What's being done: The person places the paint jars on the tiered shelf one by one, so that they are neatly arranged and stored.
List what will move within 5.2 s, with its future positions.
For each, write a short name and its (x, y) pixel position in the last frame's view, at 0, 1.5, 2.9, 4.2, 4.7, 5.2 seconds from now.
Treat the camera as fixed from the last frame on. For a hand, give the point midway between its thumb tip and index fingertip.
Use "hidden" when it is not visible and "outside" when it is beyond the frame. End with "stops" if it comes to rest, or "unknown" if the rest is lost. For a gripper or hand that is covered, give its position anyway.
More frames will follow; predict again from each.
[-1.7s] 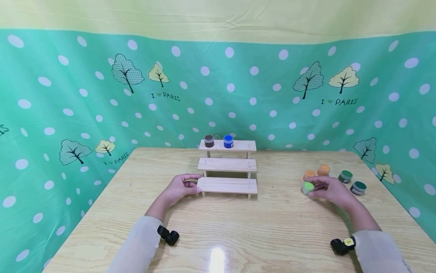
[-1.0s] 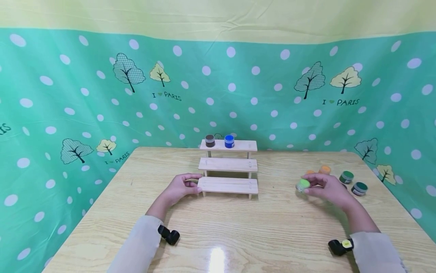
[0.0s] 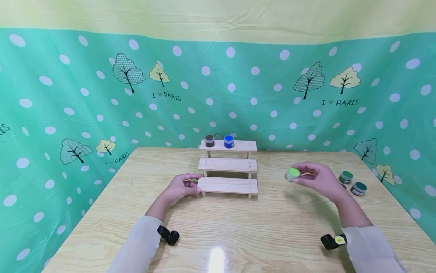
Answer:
light green paint jar: (292, 174) (263, 147) (247, 141) stops
right hand: (292, 174) (261, 147) (244, 140) (258, 147) (269, 152) (281, 158)

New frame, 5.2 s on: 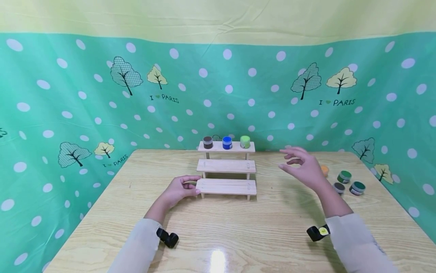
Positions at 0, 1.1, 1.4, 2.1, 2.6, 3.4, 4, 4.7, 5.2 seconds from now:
orange paint jar: (309, 176) (309, 176) (309, 176) (309, 176) (310, 176) (305, 175) (298, 169) (286, 169) (279, 167)
right hand: (279, 159) (301, 170) (306, 172) (309, 176) (307, 176) (303, 173) (296, 168) (284, 167) (275, 166)

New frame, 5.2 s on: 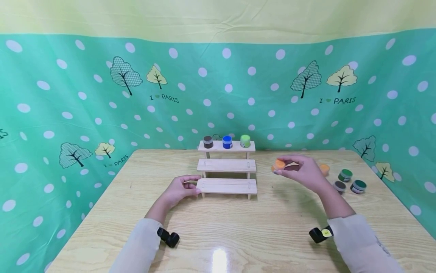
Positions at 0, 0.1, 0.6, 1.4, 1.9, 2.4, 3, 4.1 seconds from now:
orange paint jar: (279, 166) (276, 166) (261, 162) (238, 159) (225, 159) (214, 160) (211, 161) (209, 161)
right hand: (275, 165) (273, 165) (259, 163) (234, 160) (221, 160) (209, 160) (206, 161) (217, 162)

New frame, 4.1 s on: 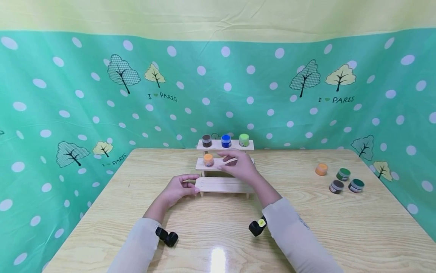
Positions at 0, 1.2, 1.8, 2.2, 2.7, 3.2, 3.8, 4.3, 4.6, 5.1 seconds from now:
right hand: (216, 162) (251, 171) (273, 171) (287, 172) (305, 174) (319, 177) (332, 182) (339, 184) stops

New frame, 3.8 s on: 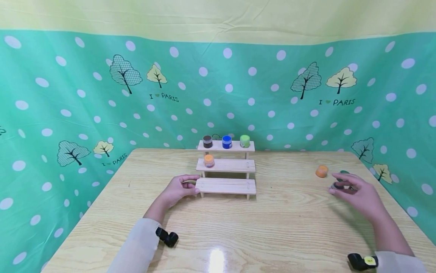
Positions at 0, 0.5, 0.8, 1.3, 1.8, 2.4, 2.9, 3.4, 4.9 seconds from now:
black paint jar: (337, 187) (337, 187) (336, 189) (336, 189) (333, 188) (327, 183) (318, 182) (308, 183) (269, 170)
right hand: (332, 183) (339, 186) (339, 187) (337, 188) (335, 189) (328, 183) (321, 181) (309, 182) (268, 171)

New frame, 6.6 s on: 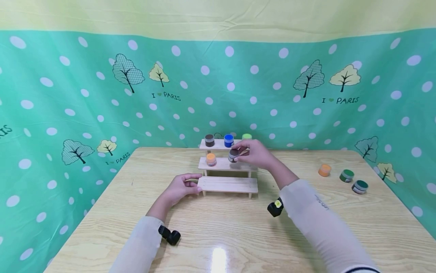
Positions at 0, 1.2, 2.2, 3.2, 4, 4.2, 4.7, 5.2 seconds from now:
right hand: (231, 155) (229, 160) (254, 167) (282, 171) (308, 170) (316, 171) (333, 174) (349, 177)

